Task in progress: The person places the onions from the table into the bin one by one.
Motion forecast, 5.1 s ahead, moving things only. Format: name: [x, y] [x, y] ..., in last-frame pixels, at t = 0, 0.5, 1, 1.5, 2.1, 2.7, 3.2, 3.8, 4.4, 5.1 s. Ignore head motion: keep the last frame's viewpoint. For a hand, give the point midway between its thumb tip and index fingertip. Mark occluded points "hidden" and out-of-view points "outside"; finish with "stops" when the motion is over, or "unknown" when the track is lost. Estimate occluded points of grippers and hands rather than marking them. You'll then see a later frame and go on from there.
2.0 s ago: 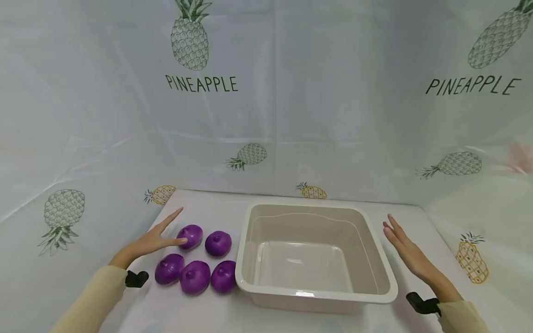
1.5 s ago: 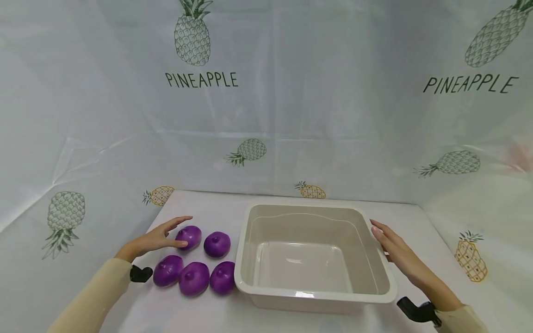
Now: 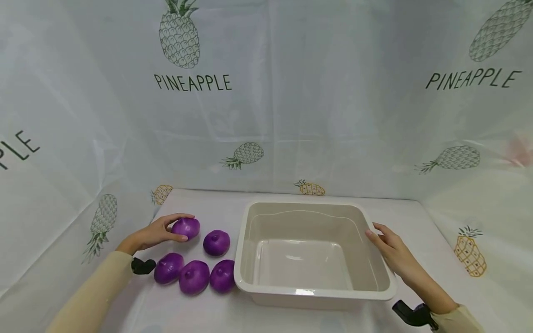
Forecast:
purple onion: [186, 228] [193, 213] [228, 201] [275, 205] [322, 229] [341, 260] [344, 279] [343, 280] [337, 280] [337, 280]
left hand: [187, 231] [195, 215] [231, 204] [280, 211] [329, 238] [349, 271] [353, 298] [353, 300] [349, 280] [311, 225]

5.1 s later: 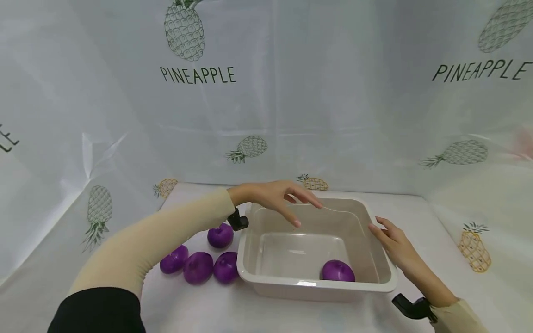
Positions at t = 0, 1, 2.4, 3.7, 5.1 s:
purple onion: [220, 236] [220, 236] [219, 234] [216, 198] [307, 237]
left hand: [313, 218] [227, 213] [223, 242] [220, 203] [312, 248]

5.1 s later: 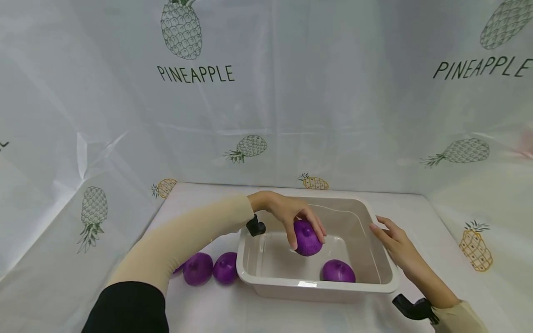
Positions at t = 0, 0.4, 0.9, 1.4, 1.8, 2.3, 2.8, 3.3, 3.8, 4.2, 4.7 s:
purple onion: [306, 238] [309, 262] [310, 271] [311, 272] [310, 272] [303, 273] stops
left hand: [312, 248] [314, 275] [314, 288] [314, 290] [314, 289] [312, 269] [295, 231] [245, 210] [199, 220] [177, 239] [165, 253]

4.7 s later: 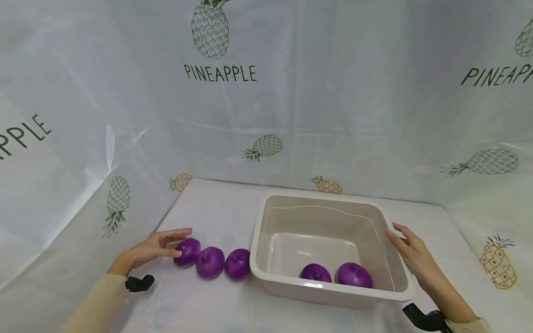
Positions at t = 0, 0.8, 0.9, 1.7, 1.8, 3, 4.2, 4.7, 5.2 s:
purple onion: [187, 252] [188, 253] [187, 252] [186, 243] [188, 237] [268, 198] [299, 248] [295, 263] [289, 266]
left hand: [182, 245] [184, 254] [185, 253] [184, 243] [186, 238] [268, 203] [300, 257] [296, 277] [291, 279]

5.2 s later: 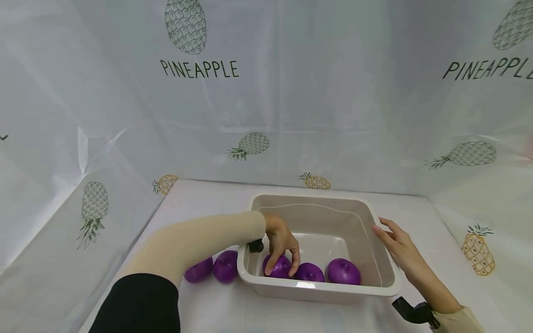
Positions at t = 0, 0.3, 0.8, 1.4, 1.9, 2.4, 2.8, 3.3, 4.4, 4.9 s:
left hand: [280, 280] [277, 279] [275, 276] [281, 255] [280, 229] [245, 216] [214, 233] [199, 259] [196, 272] [196, 270]

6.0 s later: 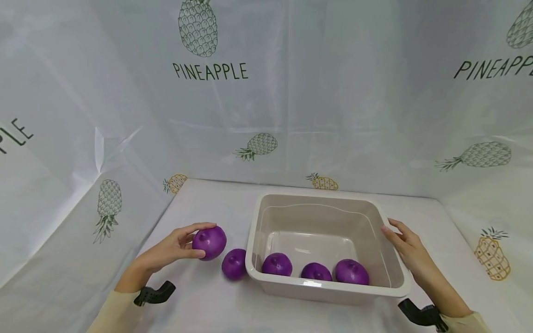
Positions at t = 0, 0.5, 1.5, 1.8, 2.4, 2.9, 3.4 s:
purple onion: [209, 241] [229, 218] [312, 209] [332, 215] [344, 231] [349, 247] [351, 250]
left hand: [207, 243] [230, 218] [320, 208] [340, 214] [355, 233] [359, 248] [360, 253]

